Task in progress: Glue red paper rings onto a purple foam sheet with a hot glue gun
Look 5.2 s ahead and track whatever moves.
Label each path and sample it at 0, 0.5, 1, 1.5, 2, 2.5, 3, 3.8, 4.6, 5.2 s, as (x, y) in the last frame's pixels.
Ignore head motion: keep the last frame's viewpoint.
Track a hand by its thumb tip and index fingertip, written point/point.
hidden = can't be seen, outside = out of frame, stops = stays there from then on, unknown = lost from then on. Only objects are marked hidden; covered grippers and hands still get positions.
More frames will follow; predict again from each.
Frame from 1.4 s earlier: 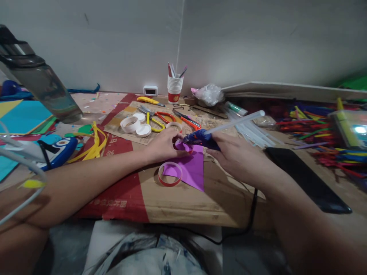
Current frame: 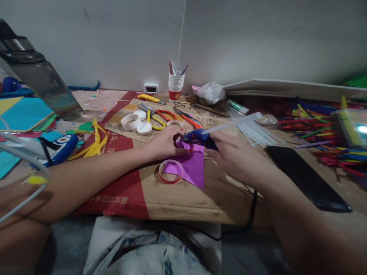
blue hot glue gun: (200, 137) (203, 136) (204, 134) (205, 133) (202, 134) (202, 134) (202, 134) (204, 133) (201, 136) (210, 133)
right hand: (209, 147)/(198, 135) (207, 146)/(198, 132) (205, 142)/(202, 141) (205, 143)/(204, 140) (201, 144)/(202, 144) (200, 144)/(201, 143) (202, 144)/(202, 143) (203, 143)/(202, 140) (199, 146)/(195, 139) (209, 142)/(207, 137)

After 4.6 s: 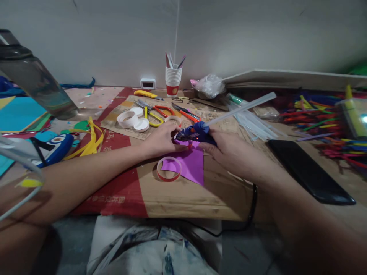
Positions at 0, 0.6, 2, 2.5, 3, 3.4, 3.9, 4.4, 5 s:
blue hot glue gun: (200, 131) (209, 128) (204, 130) (207, 129) (206, 129) (206, 130) (201, 131) (197, 130) (193, 130)
right hand: (197, 142)/(193, 135) (208, 138)/(206, 133) (204, 139)/(199, 134) (207, 139)/(204, 132) (207, 139)/(202, 130) (207, 139)/(202, 131) (205, 140)/(204, 135) (206, 140)/(204, 137) (203, 141)/(200, 139)

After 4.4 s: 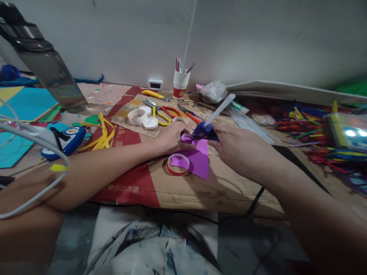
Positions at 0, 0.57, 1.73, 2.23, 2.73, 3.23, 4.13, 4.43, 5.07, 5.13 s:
blue hot glue gun: (205, 130) (201, 130) (199, 130) (198, 130) (204, 128) (207, 129) (223, 127) (223, 127) (220, 129) (220, 129)
red paper ring: (178, 164) (178, 164) (178, 164) (178, 164) (178, 164) (178, 164) (178, 164) (178, 164) (157, 156) (147, 157)
right hand: (213, 140)/(210, 137) (210, 140)/(207, 138) (212, 138)/(209, 137) (211, 138)/(209, 137) (210, 137)/(210, 135) (209, 138)/(210, 138) (220, 136)/(219, 134) (220, 137)/(218, 135) (218, 137)/(218, 139) (218, 137)/(218, 138)

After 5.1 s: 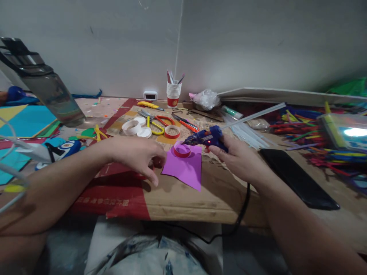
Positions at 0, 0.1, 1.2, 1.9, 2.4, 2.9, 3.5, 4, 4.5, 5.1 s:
blue hot glue gun: (211, 137) (211, 137) (214, 133) (216, 133) (217, 130) (217, 131) (215, 133) (220, 129) stops
purple foam sheet: (185, 165) (185, 165) (185, 165) (186, 161) (190, 157) (191, 157) (193, 160) (194, 160) (193, 159) (193, 153)
red paper ring: (148, 167) (137, 169) stops
left hand: (156, 184)/(160, 170) (160, 175)/(159, 166) (172, 154)/(173, 143) (176, 151)/(176, 153) (181, 153)/(178, 153) (170, 144)/(171, 140) (168, 154)/(165, 148) (176, 138)/(180, 141) (175, 142)/(180, 143) (172, 149)/(175, 144)
right hand: (209, 145)/(210, 147) (209, 145)/(210, 146) (212, 142)/(211, 142) (213, 142)/(212, 143) (215, 140)/(212, 143) (214, 141)/(211, 142) (212, 143)/(210, 140) (216, 139)/(213, 145) stops

